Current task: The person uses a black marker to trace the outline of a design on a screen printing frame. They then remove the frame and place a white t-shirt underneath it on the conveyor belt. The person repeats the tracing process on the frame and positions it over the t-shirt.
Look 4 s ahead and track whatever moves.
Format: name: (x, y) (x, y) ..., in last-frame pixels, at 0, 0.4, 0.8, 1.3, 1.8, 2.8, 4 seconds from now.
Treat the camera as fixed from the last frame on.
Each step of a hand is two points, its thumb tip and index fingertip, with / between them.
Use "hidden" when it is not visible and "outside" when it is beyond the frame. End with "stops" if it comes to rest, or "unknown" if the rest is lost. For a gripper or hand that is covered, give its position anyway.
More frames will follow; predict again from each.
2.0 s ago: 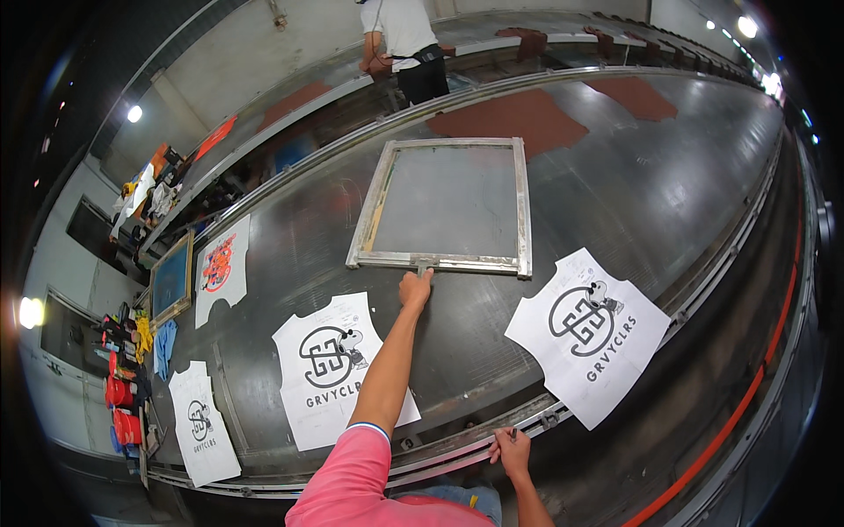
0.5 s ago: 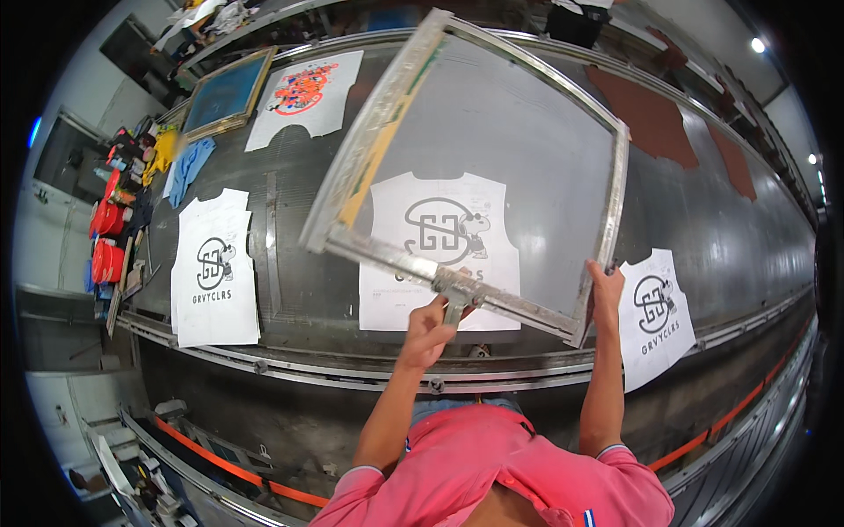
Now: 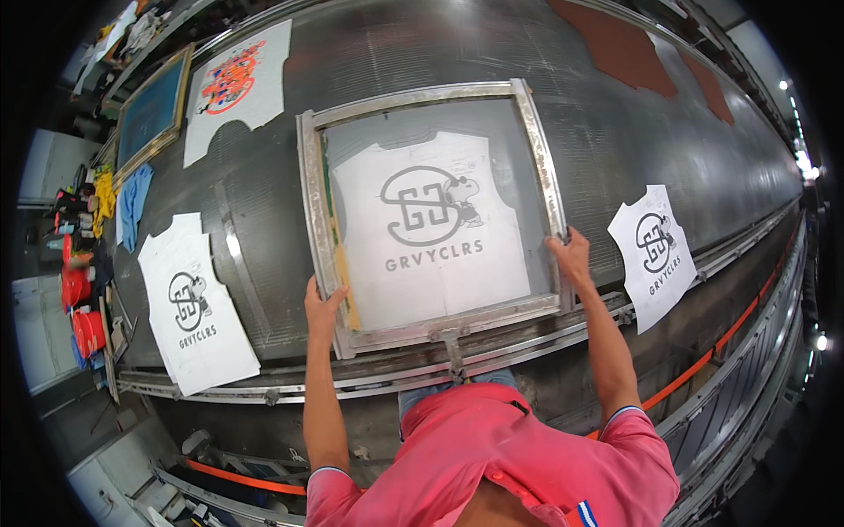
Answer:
left hand: (335, 288)/(322, 272) (342, 284)/(319, 274) (341, 276)/(316, 256) (337, 270)/(318, 252) (334, 275)/(316, 256) stops
right hand: (550, 238)/(559, 232) (547, 228)/(559, 215) (551, 232)/(564, 216) stops

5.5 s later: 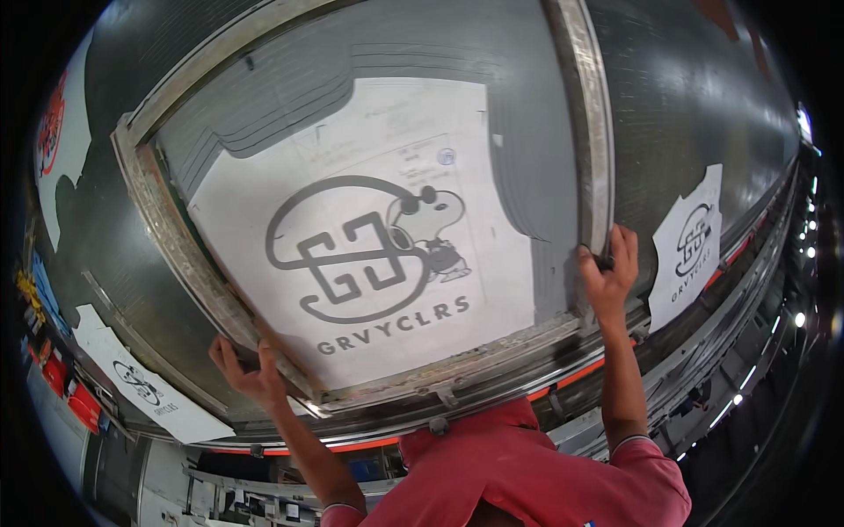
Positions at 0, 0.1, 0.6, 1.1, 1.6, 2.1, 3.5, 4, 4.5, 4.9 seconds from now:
black marker: (605, 258) (606, 262) (593, 250) (589, 249) (598, 243) (630, 256) (514, 237) (486, 274) (592, 139) (557, 86)
black marker cap: hidden hidden hidden hidden hidden hidden (498, 294) (466, 305) (479, 299) (479, 299)
left hand: (262, 341)/(229, 327) (258, 337)/(224, 324) (252, 322)/(218, 309) (376, 280)/(333, 244) (447, 271)/(396, 210) (461, 271)/(410, 208) (455, 283)/(407, 218) (436, 274)/(398, 214) (445, 276)/(399, 213) (445, 278)/(396, 214)
right hand: (589, 254)/(611, 227) (588, 252)/(610, 224) (581, 242)/(607, 216) (579, 241)/(612, 210) (587, 238)/(615, 212) (630, 250)/(618, 234) (513, 236)/(496, 226) (478, 287)/(461, 285) (566, 130)/(560, 122) (522, 81)/(528, 78)

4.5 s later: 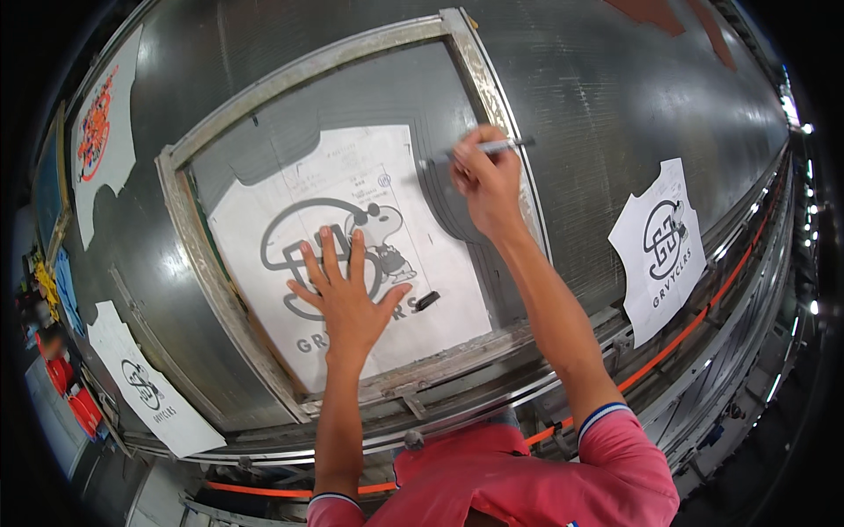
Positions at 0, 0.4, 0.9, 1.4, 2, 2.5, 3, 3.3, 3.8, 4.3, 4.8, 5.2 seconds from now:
black marker: (485, 148) (452, 115) (461, 124) (459, 124) (459, 125) (452, 131) (451, 136) (451, 139) (452, 146) (454, 158) (472, 170) (466, 168)
right hand: (459, 145)/(458, 142) (423, 118)/(430, 115) (436, 121)/(443, 131) (434, 122)/(441, 131) (433, 126)/(442, 134) (430, 132)/(442, 140) (428, 139)/(444, 147) (428, 143)/(444, 149) (428, 151)/(443, 156) (433, 164)/(445, 169) (442, 169)/(450, 176) (439, 169)/(449, 175)

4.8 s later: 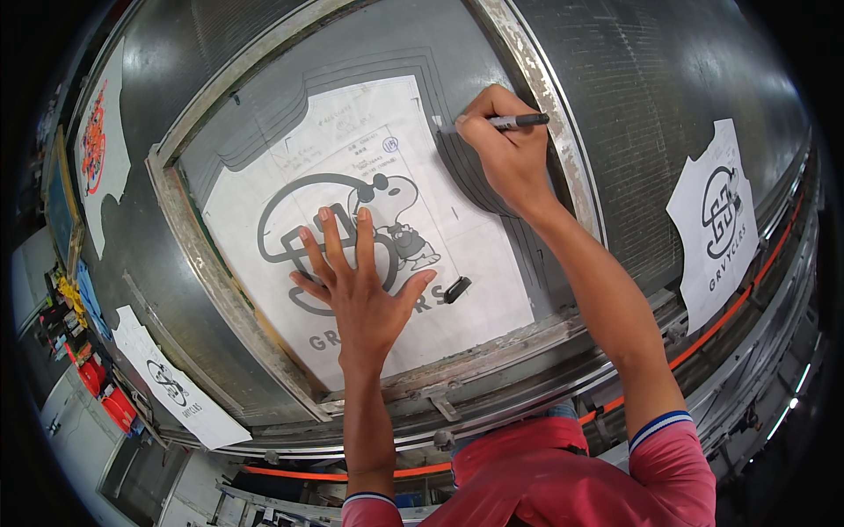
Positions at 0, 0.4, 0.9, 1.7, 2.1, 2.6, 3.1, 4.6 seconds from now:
black marker: (504, 123) (496, 121) (495, 123) (492, 131) (490, 134) (488, 139) (489, 148) (498, 169)
right hand: (465, 123)/(477, 132) (461, 124)/(475, 131) (461, 127)/(480, 134) (462, 138)/(484, 143) (462, 145)/(486, 148) (466, 155)/(484, 157) (469, 163)/(487, 163) (485, 189)/(511, 178)

